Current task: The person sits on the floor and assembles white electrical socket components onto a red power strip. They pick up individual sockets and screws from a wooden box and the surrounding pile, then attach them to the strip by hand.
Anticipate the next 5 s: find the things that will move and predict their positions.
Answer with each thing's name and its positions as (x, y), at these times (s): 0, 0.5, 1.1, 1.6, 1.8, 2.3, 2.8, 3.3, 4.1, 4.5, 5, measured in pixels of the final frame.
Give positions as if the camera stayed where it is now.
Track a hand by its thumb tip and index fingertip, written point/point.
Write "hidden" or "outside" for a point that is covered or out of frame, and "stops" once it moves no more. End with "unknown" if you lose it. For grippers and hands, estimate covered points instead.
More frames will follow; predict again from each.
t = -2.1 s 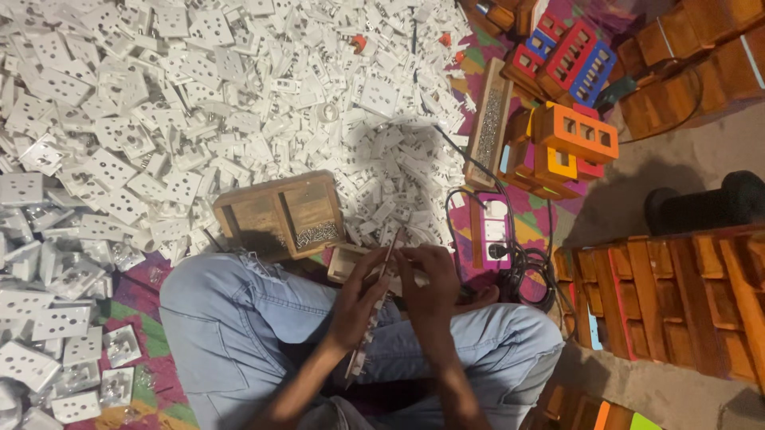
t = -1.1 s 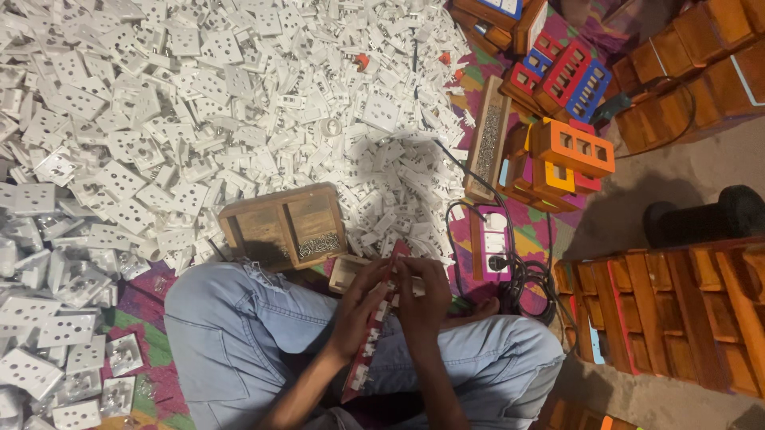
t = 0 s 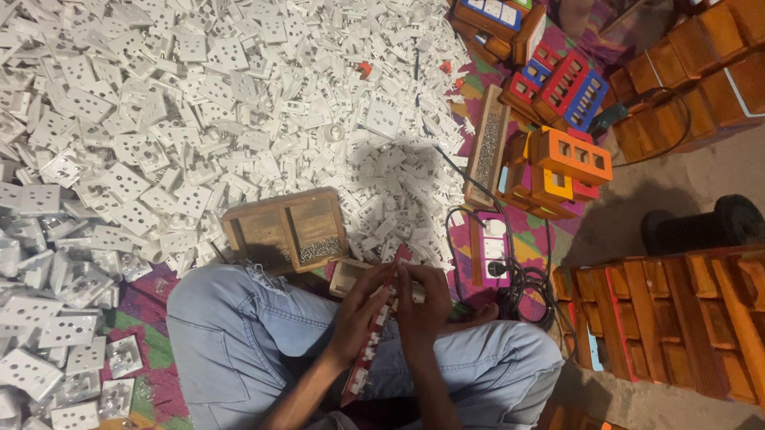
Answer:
red plate with white sockets and switches: (375, 325) (372, 320) (362, 305) (366, 304) (364, 300) (366, 298) (371, 289) (372, 284) (374, 285) (375, 287) (368, 286)
left hand: (383, 292)/(393, 267) (381, 284)/(389, 256) (372, 269)/(380, 241) (376, 266)/(382, 236) (378, 265)/(384, 235) (384, 264)/(390, 235) (390, 253)/(394, 224) (388, 245)/(395, 219) (390, 242)/(401, 216) (390, 243)/(401, 217) (384, 241)/(393, 215)
right hand: (401, 269)/(406, 268) (397, 260)/(402, 260) (395, 247)/(401, 243) (396, 245)/(401, 242) (397, 242)/(403, 238) (411, 239)/(411, 232) (416, 226)/(417, 221) (410, 222)/(414, 217) (412, 221)/(417, 214) (416, 219)/(421, 211) (409, 217)/(414, 208)

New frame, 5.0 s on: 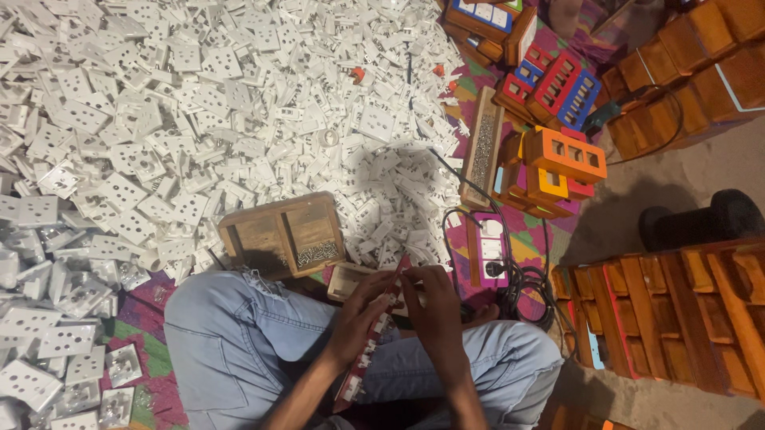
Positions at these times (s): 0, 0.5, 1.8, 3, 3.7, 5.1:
red plate with white sockets and switches: (373, 333) (373, 333) (377, 328) (361, 317) (349, 300) (352, 299)
left hand: (385, 297)/(393, 274) (386, 296)/(393, 274) (390, 290)/(399, 267) (375, 288)/(379, 264) (363, 276)/(367, 251) (364, 277)/(367, 254)
right hand: (404, 280)/(408, 273) (407, 284)/(408, 275) (409, 276)/(411, 268) (391, 268)/(395, 260) (380, 254)/(381, 245) (379, 252)/(385, 249)

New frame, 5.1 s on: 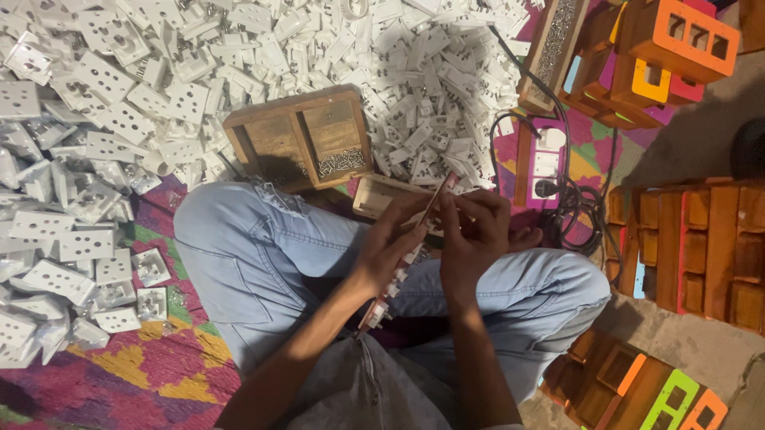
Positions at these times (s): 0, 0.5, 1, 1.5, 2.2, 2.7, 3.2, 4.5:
red plate with white sockets and switches: (405, 254) (401, 251) (397, 253) (397, 252) (397, 249) (390, 232) (386, 236) (379, 241)
left hand: (421, 229)/(424, 197) (412, 225)/(421, 193) (411, 226)/(417, 192) (412, 227)/(417, 192) (414, 225)/(416, 190) (407, 211)/(412, 178) (398, 205)/(407, 175) (389, 207)/(402, 177)
right hand: (443, 199)/(453, 196) (442, 200)/(452, 194) (433, 202)/(442, 194) (434, 202)/(443, 193) (436, 197)/(443, 187) (431, 181)/(439, 176) (424, 182)/(428, 174) (411, 183)/(418, 174)

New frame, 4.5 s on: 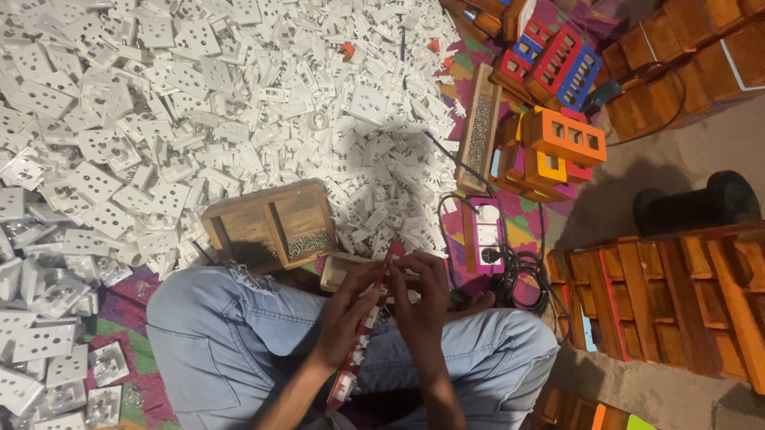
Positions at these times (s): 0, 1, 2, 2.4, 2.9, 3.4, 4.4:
red plate with white sockets and switches: (366, 326) (367, 302) (370, 293) (376, 296) (382, 293) (389, 291) (410, 293)
left hand: (374, 292)/(382, 263) (373, 268)/(384, 244) (368, 245)/(378, 236) (371, 246)/(380, 240) (378, 241)/(389, 238) (384, 245)/(395, 242) (408, 239)/(415, 230)
right hand: (392, 268)/(397, 259) (388, 250)/(385, 250) (210, 225)/(205, 220) (202, 216)/(200, 215) (222, 218)/(217, 217) (241, 219)/(239, 212) (321, 200)/(317, 191)

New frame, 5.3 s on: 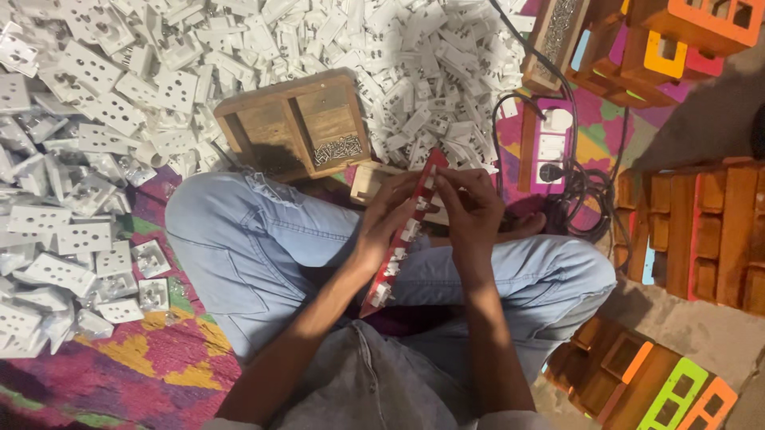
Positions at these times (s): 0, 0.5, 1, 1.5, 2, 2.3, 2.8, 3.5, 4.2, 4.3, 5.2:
left hand: (412, 204)/(420, 174) (407, 204)/(414, 172) (417, 209)/(422, 177) (412, 208)/(422, 174) (418, 209)/(425, 175) (417, 209)/(426, 175) (420, 214)/(430, 179) (418, 210)/(429, 175) (421, 213)/(429, 174) (421, 213)/(429, 174) (429, 219)/(433, 180)
right hand: (439, 183)/(440, 171) (431, 182)/(434, 168) (440, 180)/(443, 182) (438, 182)/(446, 175) (442, 183)/(450, 181) (441, 181)/(452, 180) (446, 181)/(453, 183) (451, 182)/(455, 172) (447, 186)/(458, 175) (447, 185)/(459, 174) (454, 187)/(465, 180)

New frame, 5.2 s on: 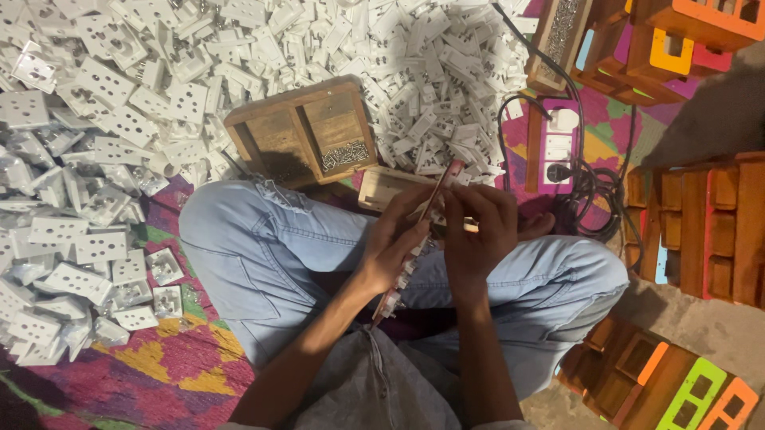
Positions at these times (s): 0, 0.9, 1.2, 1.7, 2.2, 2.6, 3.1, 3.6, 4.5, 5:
red plate with white sockets and switches: (414, 241) (412, 240) (411, 242) (413, 241) (416, 242) (417, 236) (383, 210) (350, 171) (358, 159) (250, 149)
left hand: (425, 225)/(428, 187) (424, 224)/(427, 185) (425, 224)/(427, 185) (426, 225)/(427, 186) (429, 227)/(431, 187) (423, 216)/(428, 177) (373, 180)/(380, 151) (348, 144)/(357, 126) (336, 127)/(347, 112) (201, 135)/(224, 97)
right hand: (448, 194)/(458, 188) (449, 188)/(454, 187) (452, 192)/(455, 184) (452, 191)/(459, 187) (452, 189)/(460, 186) (466, 192)/(472, 187) (407, 173)/(399, 149) (357, 126)/(345, 103) (430, 135)/(434, 123) (403, 157)/(407, 154)

